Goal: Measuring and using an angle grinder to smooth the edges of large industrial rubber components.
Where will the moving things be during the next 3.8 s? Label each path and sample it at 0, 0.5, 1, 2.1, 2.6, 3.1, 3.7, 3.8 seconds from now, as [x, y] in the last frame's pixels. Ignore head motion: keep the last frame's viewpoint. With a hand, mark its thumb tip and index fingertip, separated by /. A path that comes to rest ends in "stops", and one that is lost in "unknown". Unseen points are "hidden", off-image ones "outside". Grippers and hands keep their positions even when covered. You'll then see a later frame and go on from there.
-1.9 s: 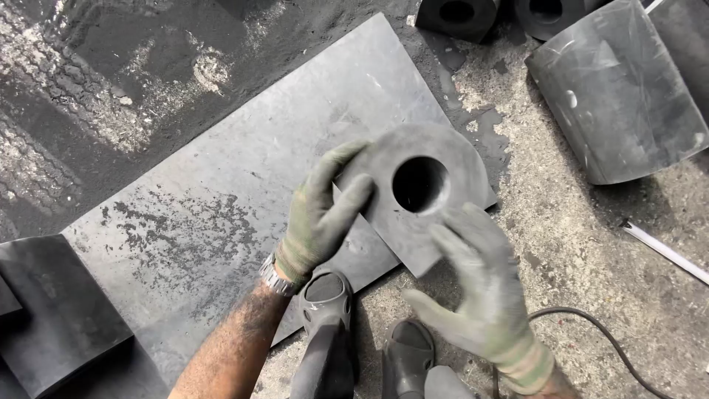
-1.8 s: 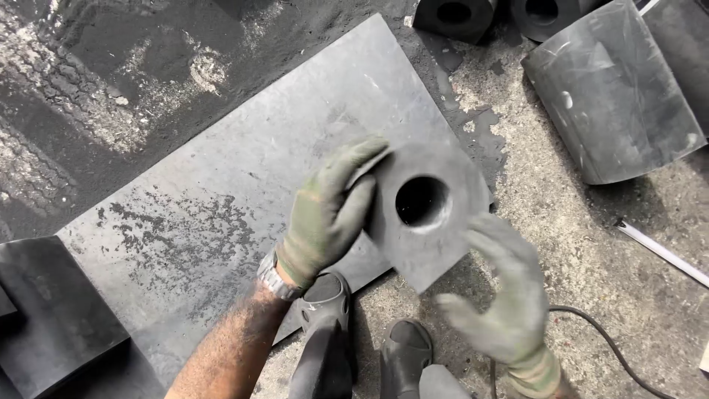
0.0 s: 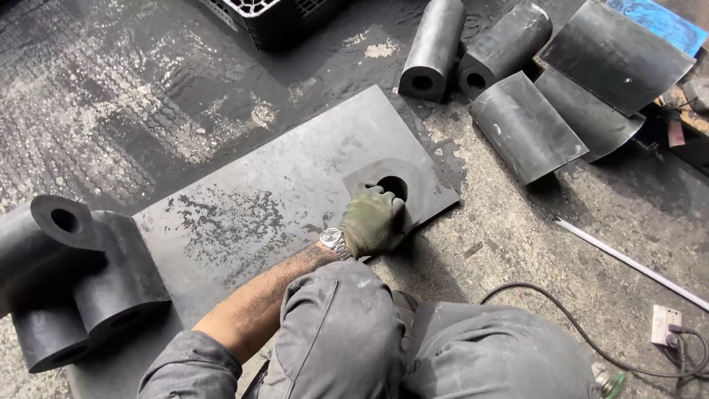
D-shaped rubber block with hole: [385, 195] [401, 198] stops
teal angle grinder with green disc: hidden hidden [588, 162] [468, 238] [457, 248] [464, 236] [437, 254] [436, 251]
left hand: [402, 233]/[393, 210] [434, 202]/[416, 187] [565, 289]/[529, 255] unknown

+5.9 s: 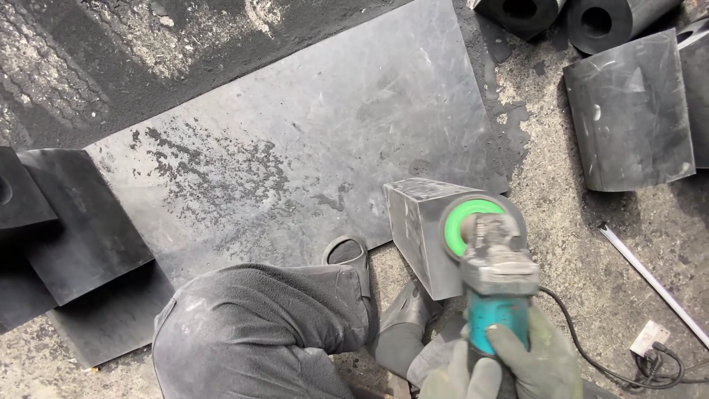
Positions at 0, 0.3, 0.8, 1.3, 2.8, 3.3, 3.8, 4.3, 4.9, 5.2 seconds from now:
teal angle grinder with green disc: [497, 290] [493, 293] [474, 298] [474, 301] [502, 283] [509, 298] [523, 300] [547, 300] [515, 285] [527, 285]
left hand: [489, 371]/[488, 361] [485, 373]/[484, 359] [487, 377]/[488, 360] [486, 370]/[476, 369] unknown
right hand: [496, 324]/[490, 303] [490, 328]/[490, 305] [476, 335]/[479, 300] [476, 341]/[480, 311] [495, 317]/[492, 291] [501, 334]/[498, 307] [513, 332]/[506, 309] [540, 324]/[521, 305] [510, 315]/[501, 303] [519, 314]/[508, 298]

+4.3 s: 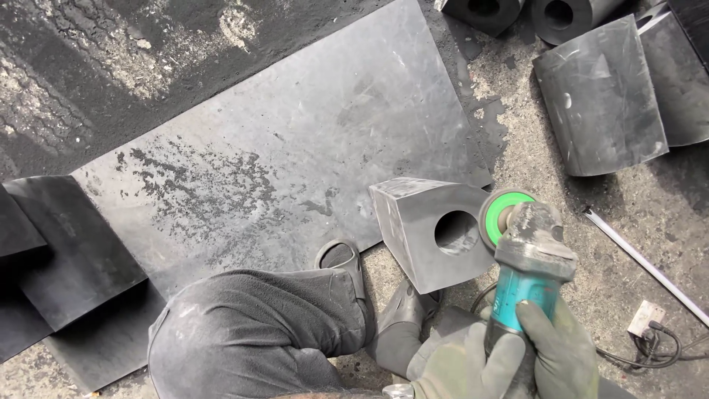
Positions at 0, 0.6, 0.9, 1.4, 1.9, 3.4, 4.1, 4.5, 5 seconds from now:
teal angle grinder with green disc: [528, 277] [497, 265] [509, 264] [504, 269] [488, 283] [508, 263] [457, 270] [469, 264] [462, 264]
left hand: [496, 367]/[498, 340] [487, 358]/[490, 331] [491, 354]/[489, 325] [495, 372]/[494, 342] [492, 375]/[493, 347] [497, 359]/[495, 329] [480, 358]/[477, 333] [477, 354]/[474, 322] [478, 352]/[471, 333]
right hand: [523, 300]/[505, 284] [492, 294]/[484, 283] [501, 291]/[491, 278] [496, 303]/[489, 282] [483, 318]/[481, 291] [499, 297]/[493, 271] [457, 299]/[459, 278] [467, 298]/[468, 271] [464, 295]/[465, 266]

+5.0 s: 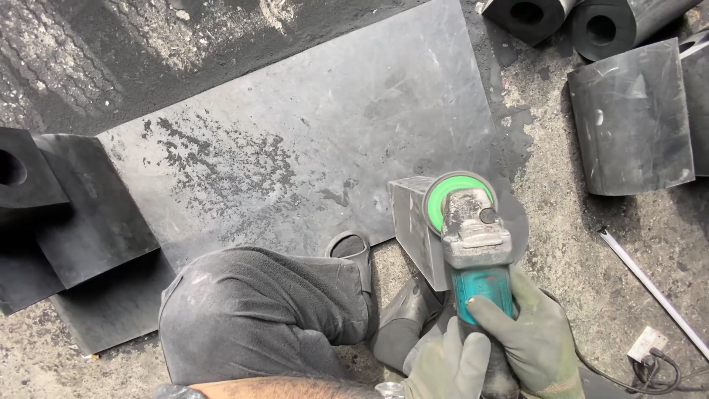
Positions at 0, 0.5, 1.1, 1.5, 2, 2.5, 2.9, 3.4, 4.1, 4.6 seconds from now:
teal angle grinder with green disc: [480, 267] [500, 263] [536, 265] [529, 268] [544, 276] [531, 268] [524, 268] [535, 267] [481, 270] [515, 286]
left hand: [486, 356]/[481, 337] [487, 357]/[485, 337] [501, 364]/[513, 335] [499, 369]/[504, 336] [502, 373]/[512, 346] [500, 369]/[503, 341] [492, 362]/[490, 343] [499, 372]/[503, 345] [486, 368]/[476, 346] [485, 369]/[490, 354]
right hand: [480, 298]/[482, 270] [496, 294]/[493, 272] [527, 291]/[513, 275] [517, 299]/[508, 281] [531, 305]/[522, 284] [517, 298]/[507, 279] [513, 300]/[506, 282] [520, 296]/[511, 279] [482, 302]/[481, 281] [511, 322]/[502, 309]

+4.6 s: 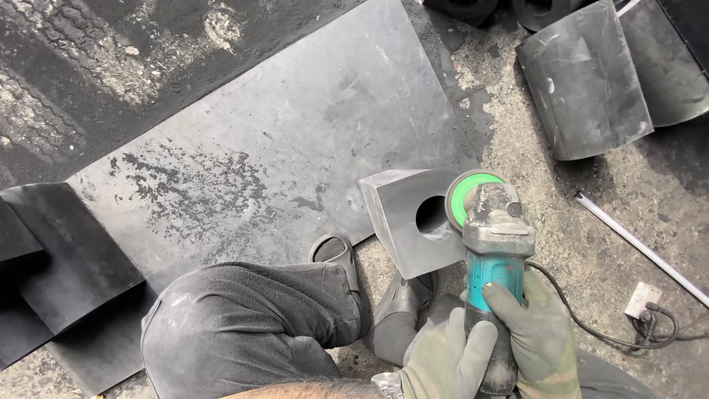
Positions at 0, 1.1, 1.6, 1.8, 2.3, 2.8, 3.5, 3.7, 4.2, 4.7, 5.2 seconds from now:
teal angle grinder with green disc: [495, 259] [526, 297] [489, 253] [512, 289] [509, 283] [514, 274] [476, 248] [497, 250] [497, 242] [489, 238] [476, 246]
left hand: [480, 345]/[482, 330] [512, 398]/[503, 366] [486, 335]/[495, 306] [494, 362]/[506, 334] [492, 355]/[502, 328] [500, 342]/[508, 320] [487, 322]/[490, 303] [490, 316]/[486, 296] [494, 308]/[475, 297] [492, 308]/[472, 299] [489, 304]/[463, 301]
right hand: [493, 293]/[485, 283] [523, 301]/[509, 293] [484, 253]/[474, 254] [507, 285]/[494, 282] [504, 279]/[489, 281] [510, 268]/[491, 276] [471, 248]/[466, 246] [492, 246]/[481, 245] [493, 236]/[478, 243] [481, 236]/[470, 243] [465, 251]/[462, 245]

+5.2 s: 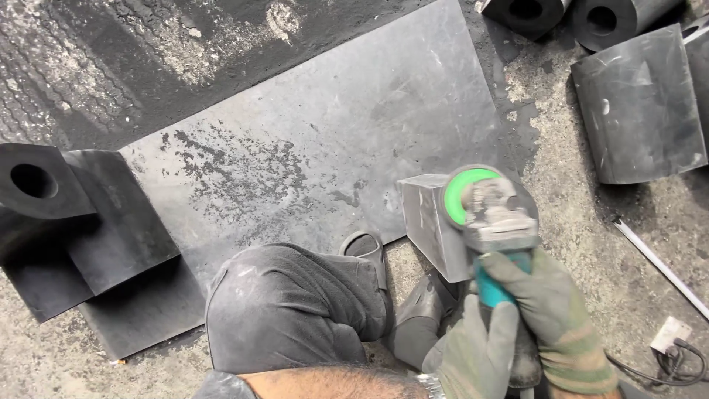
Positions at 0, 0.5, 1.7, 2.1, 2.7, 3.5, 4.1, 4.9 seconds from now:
teal angle grinder with green disc: [501, 250] [494, 258] [497, 299] [506, 275] [524, 254] [486, 301] [495, 333] [493, 329]
left hand: [512, 309]/[481, 305] [509, 335]/[507, 317] [497, 372]/[500, 352] [504, 344]/[489, 328] [515, 329]/[512, 307] [492, 379]/[491, 368] [497, 391]/[493, 389] outside/[500, 384]
right hand: [493, 254]/[486, 249] [488, 262]/[483, 258] [484, 300]/[483, 294] [493, 280]/[487, 281] [518, 253]/[506, 252] [475, 311]/[483, 295] [484, 339]/[500, 315] [485, 335]/[492, 317]

